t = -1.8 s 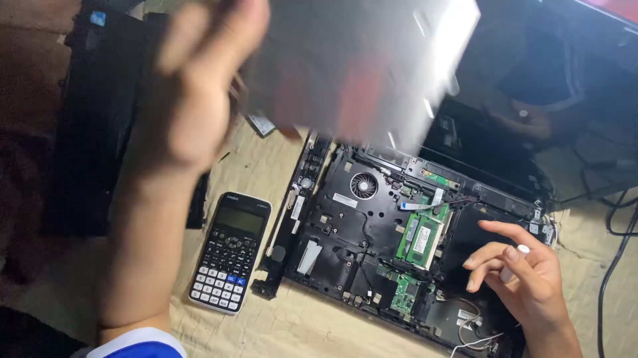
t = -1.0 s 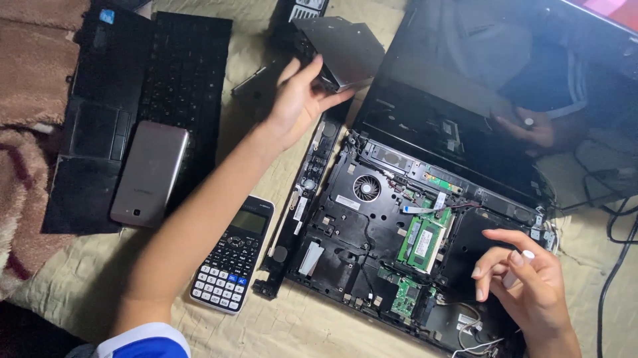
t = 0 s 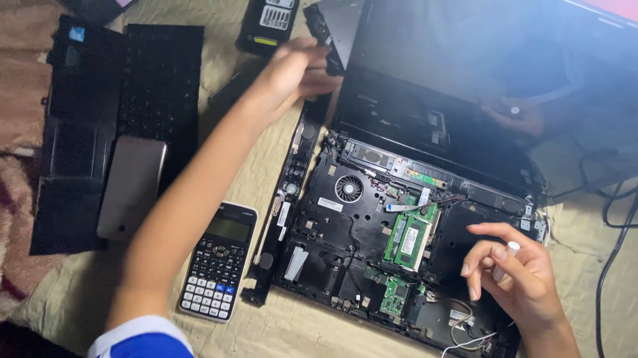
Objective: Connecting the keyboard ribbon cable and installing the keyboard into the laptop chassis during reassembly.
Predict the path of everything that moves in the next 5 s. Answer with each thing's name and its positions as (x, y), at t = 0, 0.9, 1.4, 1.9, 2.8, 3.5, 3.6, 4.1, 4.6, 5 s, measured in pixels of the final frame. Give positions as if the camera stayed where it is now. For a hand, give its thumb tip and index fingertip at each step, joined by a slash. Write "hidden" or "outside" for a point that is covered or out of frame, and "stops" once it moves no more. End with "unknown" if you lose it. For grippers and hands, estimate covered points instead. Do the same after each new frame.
pink Samsung phone: (131, 187) (128, 192) (130, 191) (129, 197) (118, 202) (66, 201) (63, 201) (74, 198) stops
black laptop keyboard with metal back: (158, 119) (158, 119) (158, 119) (158, 119) (158, 119) (158, 119) (158, 119) (150, 135) (147, 118) (129, 113)
left hand: (325, 50)/(314, 40) (187, 196)/(146, 165) (155, 182)/(119, 163) (156, 185)/(118, 165) (146, 188)/(118, 166) (101, 182)/(77, 163) (131, 178)/(111, 157) (195, 181)/(145, 148) (154, 195)/(133, 152) (119, 197)/(112, 197)
right hand: (492, 249)/(470, 230) (480, 254)/(458, 238) (480, 255)/(459, 238) (479, 254)/(459, 239) (479, 254)/(460, 237) (478, 253)/(461, 236) (478, 252)/(460, 235) stops

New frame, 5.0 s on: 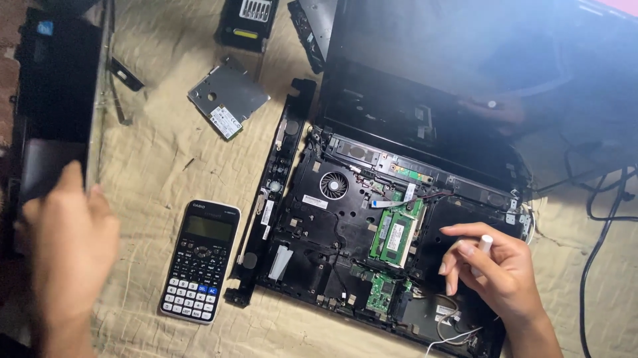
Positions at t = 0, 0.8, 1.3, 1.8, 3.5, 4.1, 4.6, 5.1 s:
black laptop keyboard with metal back: (100, 104) (118, 112) (130, 118) (117, 88) (14, 135) (159, 197) (278, 215) (378, 208)
small white screwdriver: (480, 254) (482, 255) (481, 253) (479, 254) (479, 253) (477, 251) (432, 291) (540, 238)
left hand: (95, 194)/(88, 194) (103, 206)/(101, 138) (127, 193)/(143, 127) (138, 149)/(143, 94) outside (183, 263)/(137, 229) (324, 295)/(266, 245) (307, 330)/(342, 290)
right hand: (461, 247)/(443, 232) (461, 247)/(443, 232) (460, 247)/(443, 232) (459, 247)/(443, 231) (457, 246)/(441, 230) (455, 243)/(439, 228) (442, 289)/(406, 260) (516, 236)/(492, 229)

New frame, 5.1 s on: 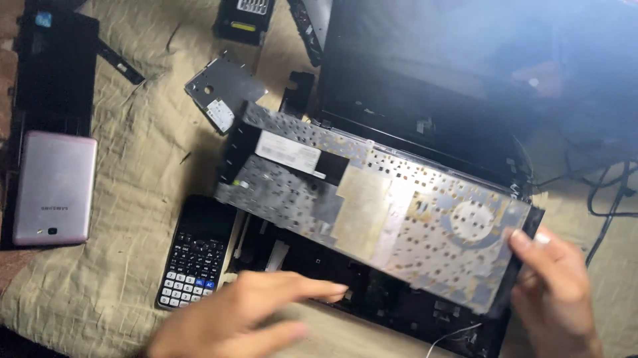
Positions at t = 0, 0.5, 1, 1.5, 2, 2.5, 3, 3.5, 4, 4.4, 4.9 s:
black laptop keyboard with metal back: (377, 209) (406, 208) (414, 210) (420, 211) (428, 213) (421, 210) (417, 208) stops
small white screwdriver: (539, 241) (562, 223) (563, 228) (530, 185) hidden hidden hidden hidden (386, 204) stops
left hand: (302, 333)/(338, 292) (358, 184)/(355, 137) (394, 237)/(409, 205) (384, 205)/(403, 194) (375, 190)/(383, 179) (375, 197)/(384, 179) (375, 196)/(382, 183) (364, 193)/(384, 172) stops
right hand: (515, 238)/(491, 231) (534, 210)/(530, 205) (537, 215)/(536, 215) (488, 177)/(510, 210) (393, 202)/(400, 206) (390, 201)/(392, 201) (387, 204)/(372, 173) (385, 202)/(376, 186) (372, 209)/(382, 190) (381, 204)/(389, 199) (385, 214)/(377, 192)

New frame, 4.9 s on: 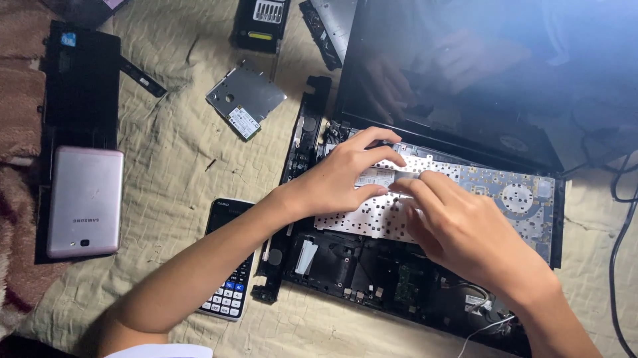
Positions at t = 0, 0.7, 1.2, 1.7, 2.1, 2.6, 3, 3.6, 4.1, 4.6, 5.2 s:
small white screwdriver: (409, 202) (413, 206) (416, 200) (424, 213) hidden hidden hidden hidden hidden hidden hidden
left hand: (386, 191)/(401, 168) (386, 191)/(402, 170) (385, 191)/(401, 170) (380, 180)/(403, 167) (356, 192)/(388, 165) (344, 185)/(384, 165) (339, 192)/(386, 168) (347, 198)/(386, 161) (347, 196)/(385, 165) (356, 202)/(385, 167) (348, 203)/(385, 167)
right hand: (409, 211)/(400, 189) (406, 214)/(402, 193) (404, 211)/(399, 187) (398, 210)/(390, 185) (367, 208)/(374, 199) (359, 200)/(365, 196) (349, 200)/(358, 193) (352, 203)/(354, 193) (364, 210)/(361, 202) (347, 205)/(359, 199) (346, 201)/(353, 189)

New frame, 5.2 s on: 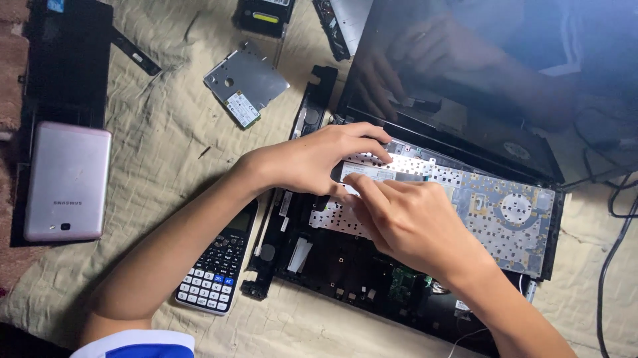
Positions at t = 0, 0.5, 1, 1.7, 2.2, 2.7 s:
right hand: (347, 200)/(355, 188) (345, 202)/(362, 198) (355, 203)/(361, 199) (350, 201)/(356, 194) (356, 205)/(372, 210) (353, 203)/(359, 201)

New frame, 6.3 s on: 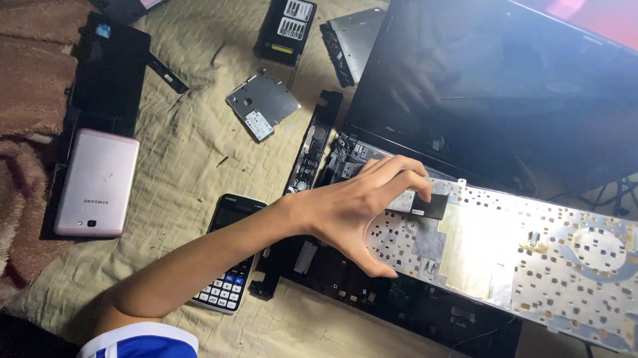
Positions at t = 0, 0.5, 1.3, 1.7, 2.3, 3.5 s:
black laptop keyboard with metal back: (478, 244) (500, 254) (331, 131) (280, 127) (373, 145) (433, 214)
small white screwdriver: hidden hidden (617, 240) (500, 182) (560, 168) (578, 223)
left hand: (391, 277)/(425, 202) (400, 294)/(446, 193) (341, 282)/(379, 155) (382, 254)/(389, 153) (420, 236)/(423, 226) (435, 295)/(446, 279)

